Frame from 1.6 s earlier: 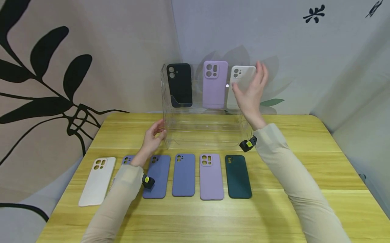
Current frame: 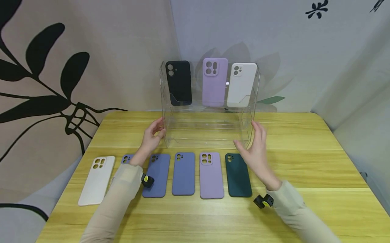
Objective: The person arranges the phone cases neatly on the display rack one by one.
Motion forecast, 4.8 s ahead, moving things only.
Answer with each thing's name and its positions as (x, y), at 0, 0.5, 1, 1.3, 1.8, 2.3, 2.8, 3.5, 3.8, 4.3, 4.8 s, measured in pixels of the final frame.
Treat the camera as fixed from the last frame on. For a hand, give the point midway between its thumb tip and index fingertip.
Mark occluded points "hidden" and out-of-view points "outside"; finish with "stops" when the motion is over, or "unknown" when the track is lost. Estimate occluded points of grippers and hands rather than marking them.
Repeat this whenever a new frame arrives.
dark green phone case: (238, 175) (238, 175) (238, 175) (238, 175) (238, 175) (239, 176) (241, 177) (242, 169) (241, 163) (235, 150) (224, 139)
right hand: (240, 131) (235, 150) (232, 162) (232, 162) (229, 160) (228, 159) (229, 160) (232, 151) (231, 145) (226, 133) (216, 122)

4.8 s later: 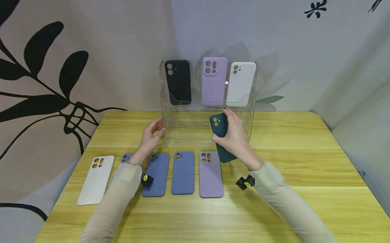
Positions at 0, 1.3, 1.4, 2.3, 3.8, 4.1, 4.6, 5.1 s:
dark green phone case: (223, 138) (187, 99) (185, 99) (181, 106) stops
right hand: (215, 121) (181, 84) (179, 84) (174, 92) (189, 100) (200, 104) (224, 110) (246, 112)

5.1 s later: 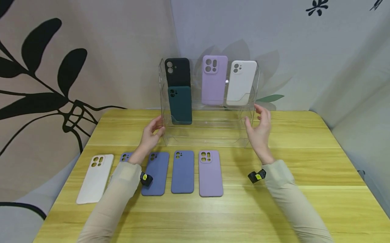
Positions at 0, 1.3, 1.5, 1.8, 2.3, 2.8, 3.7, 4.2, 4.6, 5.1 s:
cream white phone case with large camera cutout: (95, 179) (95, 179) (95, 179) (95, 179) (95, 179) (95, 179) (97, 178) (98, 174) (108, 165) (125, 153)
left hand: (160, 122) (159, 121) (157, 125) (144, 134) (117, 145) (107, 155) (100, 161) (101, 156) (109, 146) (124, 134)

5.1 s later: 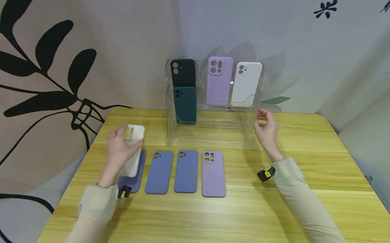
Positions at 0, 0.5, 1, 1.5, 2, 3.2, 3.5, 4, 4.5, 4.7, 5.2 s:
cream white phone case with large camera cutout: (130, 151) (145, 143) (164, 136) (187, 126) (206, 114) (216, 101) (215, 104) stops
left hand: (130, 133) (145, 125) (164, 119) (186, 108) (205, 97) (214, 86) (214, 89) (213, 90) (216, 88) (216, 89) (209, 101)

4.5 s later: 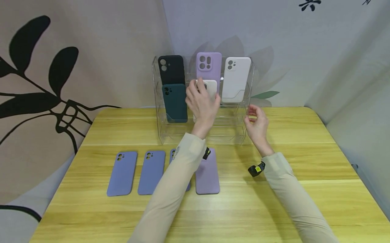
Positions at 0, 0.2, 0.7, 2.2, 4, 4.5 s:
left hand: (205, 84) (205, 86) (199, 98) (126, 144) (125, 155) (127, 151)

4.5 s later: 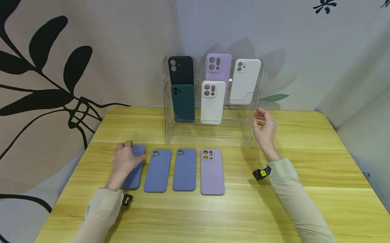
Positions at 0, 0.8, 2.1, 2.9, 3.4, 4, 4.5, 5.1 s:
blue phone case: (131, 167) (149, 158) (199, 137) (232, 102) (241, 91) (242, 100) (241, 105) (240, 105)
left hand: (134, 148) (151, 140) (201, 119) (233, 85) (242, 75) (245, 85) (244, 92) (243, 93)

